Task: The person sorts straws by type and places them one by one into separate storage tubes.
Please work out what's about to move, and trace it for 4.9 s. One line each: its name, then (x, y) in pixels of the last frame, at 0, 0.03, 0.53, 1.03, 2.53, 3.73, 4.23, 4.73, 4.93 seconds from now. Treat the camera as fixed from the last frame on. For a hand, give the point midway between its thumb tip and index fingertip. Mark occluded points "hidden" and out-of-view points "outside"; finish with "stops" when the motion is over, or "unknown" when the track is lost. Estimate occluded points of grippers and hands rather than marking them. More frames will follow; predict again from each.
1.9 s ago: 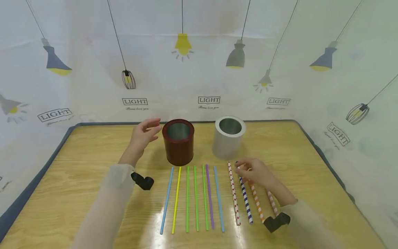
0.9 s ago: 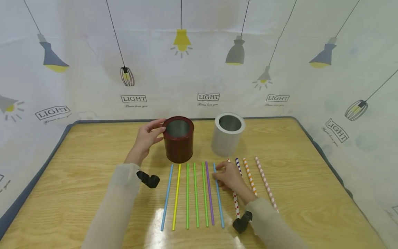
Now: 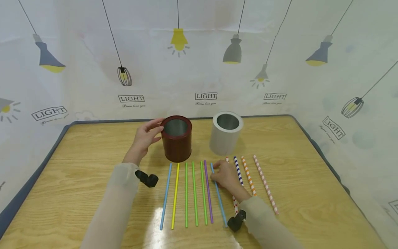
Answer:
blue plastic straw: (218, 194) (218, 194) (220, 186) (219, 169) (184, 105) (185, 110) (182, 120) (178, 121) (177, 122)
right hand: (213, 169) (213, 170) (212, 162) (210, 146) (183, 86) (186, 95) (182, 109) (178, 115) (177, 116)

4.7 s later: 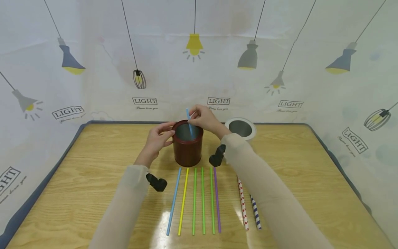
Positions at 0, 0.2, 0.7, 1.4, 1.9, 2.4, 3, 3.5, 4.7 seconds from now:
right hand: (190, 119) (189, 119) (188, 119) (195, 120) (202, 128) (209, 144) (216, 160) (217, 167) (216, 169)

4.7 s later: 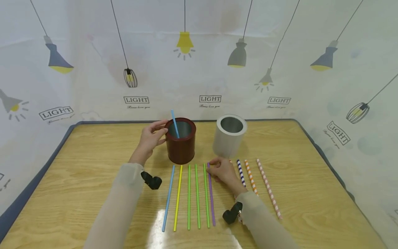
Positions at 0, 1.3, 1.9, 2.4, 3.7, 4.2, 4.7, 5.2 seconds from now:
purple plastic straw: (211, 194) (215, 194) (220, 186) (217, 173) (188, 104) (184, 110) (181, 120) (182, 123)
right hand: (209, 165) (211, 165) (214, 156) (212, 142) (188, 77) (185, 86) (180, 103) (181, 110)

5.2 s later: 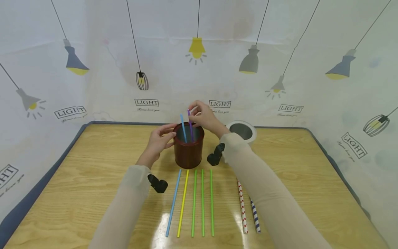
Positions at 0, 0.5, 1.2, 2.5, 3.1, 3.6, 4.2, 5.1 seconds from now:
right hand: (190, 114) (189, 117) (190, 116) (207, 139) (210, 154) (214, 161) (214, 168) (212, 171)

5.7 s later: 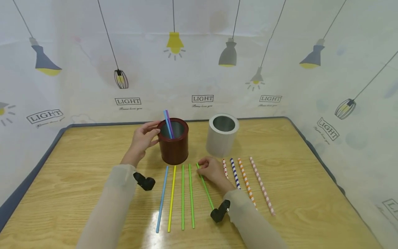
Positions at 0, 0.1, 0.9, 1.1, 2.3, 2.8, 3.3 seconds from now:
green plastic straw: (206, 190) (207, 190) (210, 181) (210, 175) (195, 126) (184, 107) (180, 97)
right hand: (199, 166) (200, 166) (200, 157) (199, 151) (189, 100) (180, 83) (180, 72)

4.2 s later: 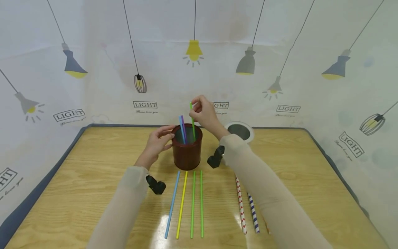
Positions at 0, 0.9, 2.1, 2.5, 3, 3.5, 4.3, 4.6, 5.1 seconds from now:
green plastic straw: (193, 124) (190, 128) (187, 129) stops
right hand: (193, 109) (190, 119) (187, 120) (191, 116) (201, 131) (206, 144) (205, 167) (205, 169) (202, 171)

